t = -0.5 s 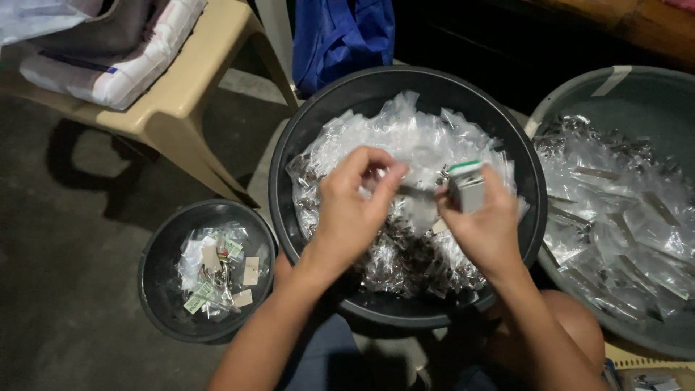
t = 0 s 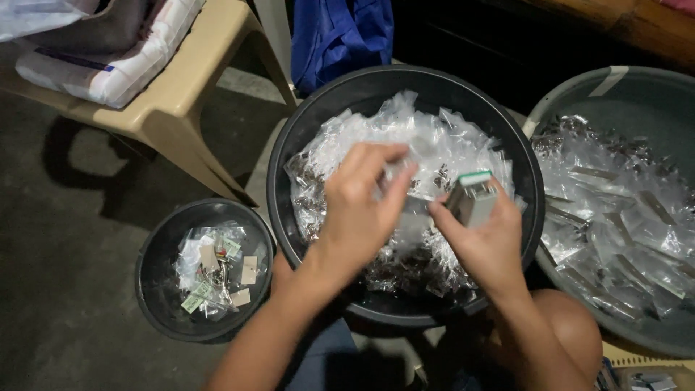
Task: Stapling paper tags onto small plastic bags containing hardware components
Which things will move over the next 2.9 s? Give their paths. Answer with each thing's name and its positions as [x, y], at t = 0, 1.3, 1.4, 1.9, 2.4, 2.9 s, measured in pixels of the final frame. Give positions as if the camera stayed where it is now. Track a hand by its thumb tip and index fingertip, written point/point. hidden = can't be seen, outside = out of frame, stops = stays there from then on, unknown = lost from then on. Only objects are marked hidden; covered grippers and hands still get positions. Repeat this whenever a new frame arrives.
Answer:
green and white stapler: [474, 198] [543, 194] [528, 192] [483, 191] [530, 201] [548, 204]
small clear plastic bag with paper tag: [418, 220] [434, 227] [441, 231] [445, 241] [462, 220] [473, 215]
left hand: [415, 171]/[412, 159] [426, 213]/[416, 193] [434, 219]/[425, 205] [430, 240]/[426, 230] [386, 144]/[387, 139] [326, 149]/[330, 149]
right hand: [432, 207]/[451, 195] [503, 169]/[522, 179] [499, 161]/[505, 172] [452, 192]/[466, 195] [490, 209]/[514, 201] [508, 210]/[523, 199]

